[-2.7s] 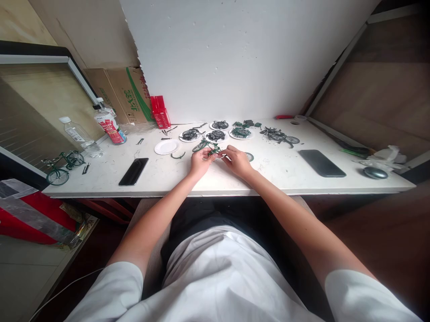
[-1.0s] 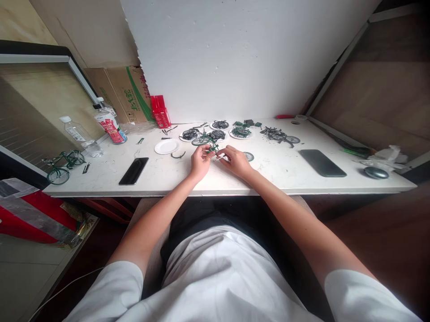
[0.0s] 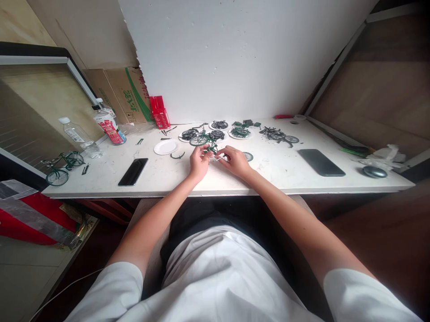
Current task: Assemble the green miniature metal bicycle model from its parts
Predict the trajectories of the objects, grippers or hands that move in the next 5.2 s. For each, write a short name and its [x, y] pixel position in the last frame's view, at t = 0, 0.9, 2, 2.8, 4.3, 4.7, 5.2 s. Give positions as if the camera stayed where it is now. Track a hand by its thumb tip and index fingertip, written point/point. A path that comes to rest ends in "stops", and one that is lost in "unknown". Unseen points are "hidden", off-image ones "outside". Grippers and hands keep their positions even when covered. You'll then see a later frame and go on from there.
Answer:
partly assembled green miniature bicycle: [207, 145] [206, 146] [213, 148] [214, 147] [221, 143] [217, 149] [216, 150]
left hand: [212, 150]/[208, 148] [213, 150]/[208, 149] [219, 154]/[216, 151] [221, 156]/[218, 152] [216, 151]/[215, 155] [222, 154]/[219, 153] [221, 154]/[218, 155]
right hand: [218, 157]/[217, 156] [218, 156]/[217, 155] [224, 147]/[223, 156] [223, 148]/[226, 158] [225, 147]/[231, 152] [219, 156]/[223, 158] [217, 158]/[219, 159]

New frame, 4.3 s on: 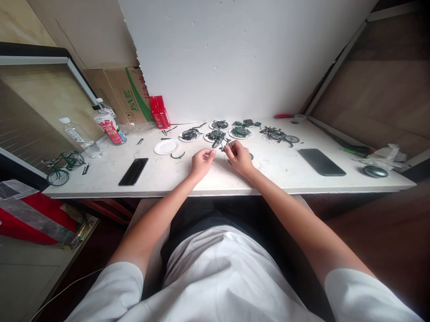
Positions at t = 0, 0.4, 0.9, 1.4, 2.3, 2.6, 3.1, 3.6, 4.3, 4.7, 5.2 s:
partly assembled green miniature bicycle: [221, 143] [217, 149] stops
right hand: [225, 147]/[232, 152] [219, 155]/[223, 158] [218, 158]/[219, 158] [218, 156]/[218, 155] [221, 155]/[221, 150] [226, 151]/[222, 149] [219, 156]/[220, 153] [224, 154]/[219, 152] [224, 154]/[216, 149] [223, 152]/[218, 150] [224, 151]/[220, 153]

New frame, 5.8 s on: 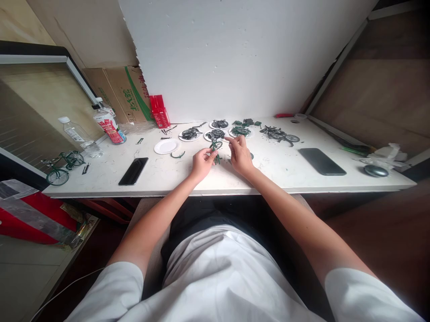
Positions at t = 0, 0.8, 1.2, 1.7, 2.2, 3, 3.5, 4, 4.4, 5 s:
right hand: [229, 146]/[224, 138] [228, 151]/[220, 148] [228, 151]/[220, 149] [229, 146]/[224, 146] [227, 149]/[228, 141] [227, 149]/[224, 144] stops

